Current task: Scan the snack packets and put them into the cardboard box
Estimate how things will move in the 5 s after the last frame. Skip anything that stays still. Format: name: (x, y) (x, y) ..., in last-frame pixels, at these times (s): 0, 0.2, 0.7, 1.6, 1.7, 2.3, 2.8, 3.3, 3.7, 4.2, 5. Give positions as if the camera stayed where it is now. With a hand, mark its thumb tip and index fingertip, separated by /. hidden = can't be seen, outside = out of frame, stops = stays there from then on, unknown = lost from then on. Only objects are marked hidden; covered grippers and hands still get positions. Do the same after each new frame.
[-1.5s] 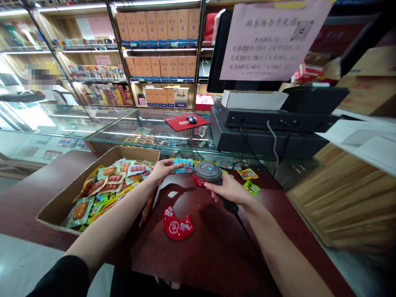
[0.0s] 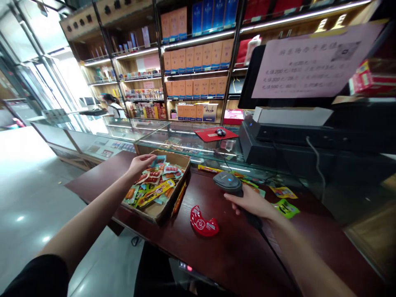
gray handheld barcode scanner: (230, 185) (227, 186) (239, 192) (254, 179) (247, 182) (232, 190) (234, 189) (235, 188) (233, 189) (251, 180) (273, 176)
long yellow sausage packet: (179, 200) (179, 200) (181, 202) (219, 171) (217, 167) (210, 163) (210, 163) (201, 158) (162, 157) (161, 161) (161, 166)
long yellow sausage packet: (208, 169) (208, 169) (208, 169) (208, 169) (208, 169) (208, 169) (208, 169) (208, 169) (208, 169) (208, 169) (220, 171)
left hand: (158, 157)/(157, 157) (154, 159)/(153, 160) (186, 190)/(187, 192) (222, 173)/(220, 172) (221, 170)/(219, 169) (214, 163)/(211, 162) (215, 163)/(212, 163) (205, 157)/(200, 157) (163, 155)/(160, 156) (192, 158)/(189, 158) (217, 171)/(215, 173)
right hand: (225, 195)/(228, 195) (222, 196)/(226, 195) (233, 203)/(237, 201) (246, 186)/(249, 189) (240, 190)/(243, 191) (227, 200)/(231, 199) (228, 198)/(232, 196) (228, 198)/(234, 200) (226, 198)/(232, 201) (243, 189)/(248, 194) (264, 184)/(266, 188)

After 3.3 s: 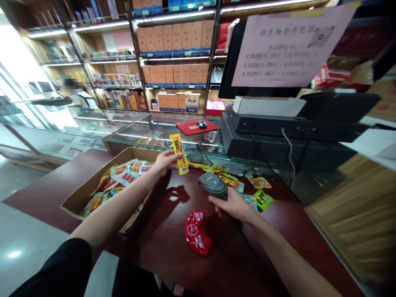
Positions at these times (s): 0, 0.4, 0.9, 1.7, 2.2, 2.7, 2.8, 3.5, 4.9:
gray handheld barcode scanner: (214, 186) (212, 188) (230, 178) (251, 172) (248, 164) (230, 160) (229, 160) (231, 160) (247, 162)
long yellow sausage packet: (179, 154) (134, 156) (133, 160) (132, 167) stops
long yellow sausage packet: (197, 166) (197, 166) (197, 166) (201, 166) (206, 160) (208, 162) (208, 162) (207, 162) hidden
left hand: (183, 154)/(178, 153) (132, 155)/(131, 156) (167, 156)/(165, 156) (197, 166)/(196, 168) (207, 162)/(205, 161) (210, 162)/(208, 161) (210, 162)/(209, 161) (210, 163)/(209, 162) (202, 159)/(200, 158)
right hand: (207, 199)/(213, 199) (205, 199)/(211, 200) (222, 188)/(227, 192) (243, 181)/(245, 184) (238, 173)/(240, 180) (221, 168)/(224, 175) (220, 169)/(224, 176) (220, 168)/(225, 176) (234, 170)/(236, 177)

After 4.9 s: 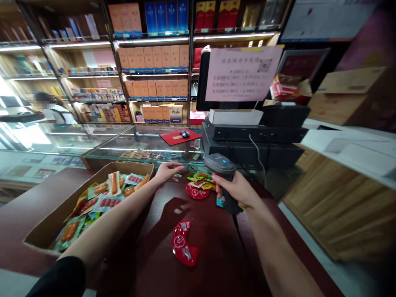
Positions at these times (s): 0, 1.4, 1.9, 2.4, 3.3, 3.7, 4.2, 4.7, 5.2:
gray handheld barcode scanner: (222, 167) (245, 172) (200, 188) (195, 188) (188, 191) (188, 191) (180, 191) (171, 188) (203, 192)
narrow blue snack packet: hidden hidden hidden (173, 184) (169, 176) (169, 177) (130, 163) hidden hidden
clear orange sausage packet: hidden (198, 204) (183, 210) stops
left hand: (184, 168)/(183, 167) (202, 207)/(204, 194) (176, 200)/(179, 194) (172, 188)/(172, 185) (166, 177)/(169, 177) (165, 178)/(169, 177) (129, 166)/(132, 163) (96, 169)/(101, 166) (177, 179)/(177, 178)
right hand: (211, 176)/(214, 182) (232, 181)/(234, 187) (189, 199)/(192, 206) (185, 197)/(190, 203) (178, 201)/(185, 207) (178, 202)/(184, 206) (168, 203)/(176, 208) (159, 200)/(166, 205) (190, 201)/(195, 208)

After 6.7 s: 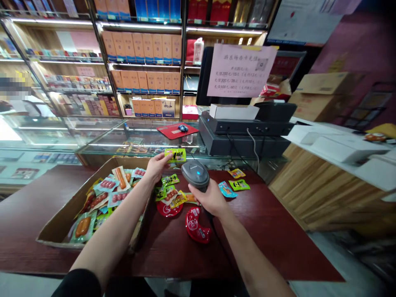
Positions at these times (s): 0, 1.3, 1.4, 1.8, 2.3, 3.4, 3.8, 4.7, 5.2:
gray handheld barcode scanner: (197, 176) (197, 173) (196, 173) (188, 173) (219, 175) (220, 181) (211, 187) (204, 190) (207, 190)
lime green snack packet: (176, 154) (150, 152) (128, 154) hidden hidden hidden hidden hidden hidden
lime green snack packet: (170, 179) (170, 179) (170, 179) (170, 179) (170, 179) (193, 183) (189, 172) (187, 169) (186, 168)
left hand: (173, 155)/(172, 153) (147, 152)/(145, 153) (126, 154)/(125, 155) (94, 163)/(96, 163) (182, 165)/(180, 166) (188, 189)/(192, 185) (188, 171)/(190, 167) (184, 170)/(181, 167) (183, 167)/(180, 165)
right hand: (189, 187)/(189, 184) (188, 182)/(194, 188) (186, 182)/(191, 187) (178, 182)/(183, 185) (209, 183)/(212, 188) (210, 189)/(213, 195) (203, 196)/(207, 199) (196, 200)/(200, 204) (198, 200)/(203, 202)

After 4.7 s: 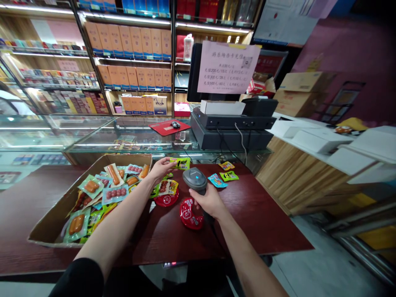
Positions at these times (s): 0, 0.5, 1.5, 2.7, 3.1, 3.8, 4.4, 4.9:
gray handheld barcode scanner: (196, 181) (199, 180) (194, 171) (255, 176) (216, 174) (178, 179) stops
wide blue snack packet: (217, 181) (217, 181) (217, 181) (213, 183) (183, 168) (158, 163) (159, 163) (128, 162)
left hand: (177, 163)/(174, 161) (176, 161)/(173, 159) (143, 159)/(141, 160) (214, 185)/(211, 179) (187, 170)/(183, 166) (160, 159)/(160, 158) (160, 158)/(160, 158) (132, 157)/(131, 157)
right hand: (189, 190)/(193, 193) (191, 189)/(196, 191) (187, 181)/(192, 184) (246, 182)/(248, 188) (209, 183)/(213, 186) (170, 189)/(174, 190) stops

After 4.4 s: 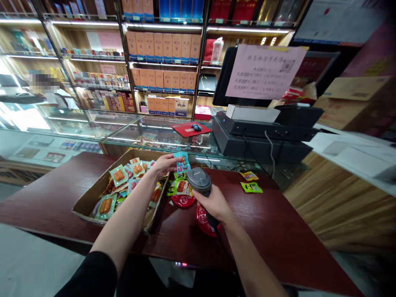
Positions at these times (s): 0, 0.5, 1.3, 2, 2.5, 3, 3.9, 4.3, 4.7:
gray handheld barcode scanner: (200, 181) (201, 182) (219, 181) (227, 186) (225, 187) (220, 189) (222, 187) (207, 182) (196, 183)
wide blue snack packet: (182, 163) (154, 158) hidden hidden hidden hidden hidden hidden hidden
small yellow snack packet: (190, 189) (190, 189) (190, 189) (192, 188) (191, 187) (197, 170) (194, 167) (150, 170) hidden
left hand: (183, 159)/(182, 158) (158, 154)/(156, 154) (189, 165)/(187, 163) (191, 188)/(196, 184) (191, 185)/(192, 182) (194, 168)/(188, 164) (190, 166)/(183, 162) (146, 169)/(140, 165) (134, 177)/(131, 173)
right hand: (192, 191)/(196, 193) (193, 191)/(198, 194) (210, 190)/(214, 194) (219, 195)/(223, 199) (218, 197)/(221, 200) (212, 198)/(216, 201) (214, 196)/(218, 199) (198, 193)/(204, 197) (188, 194)/(193, 198)

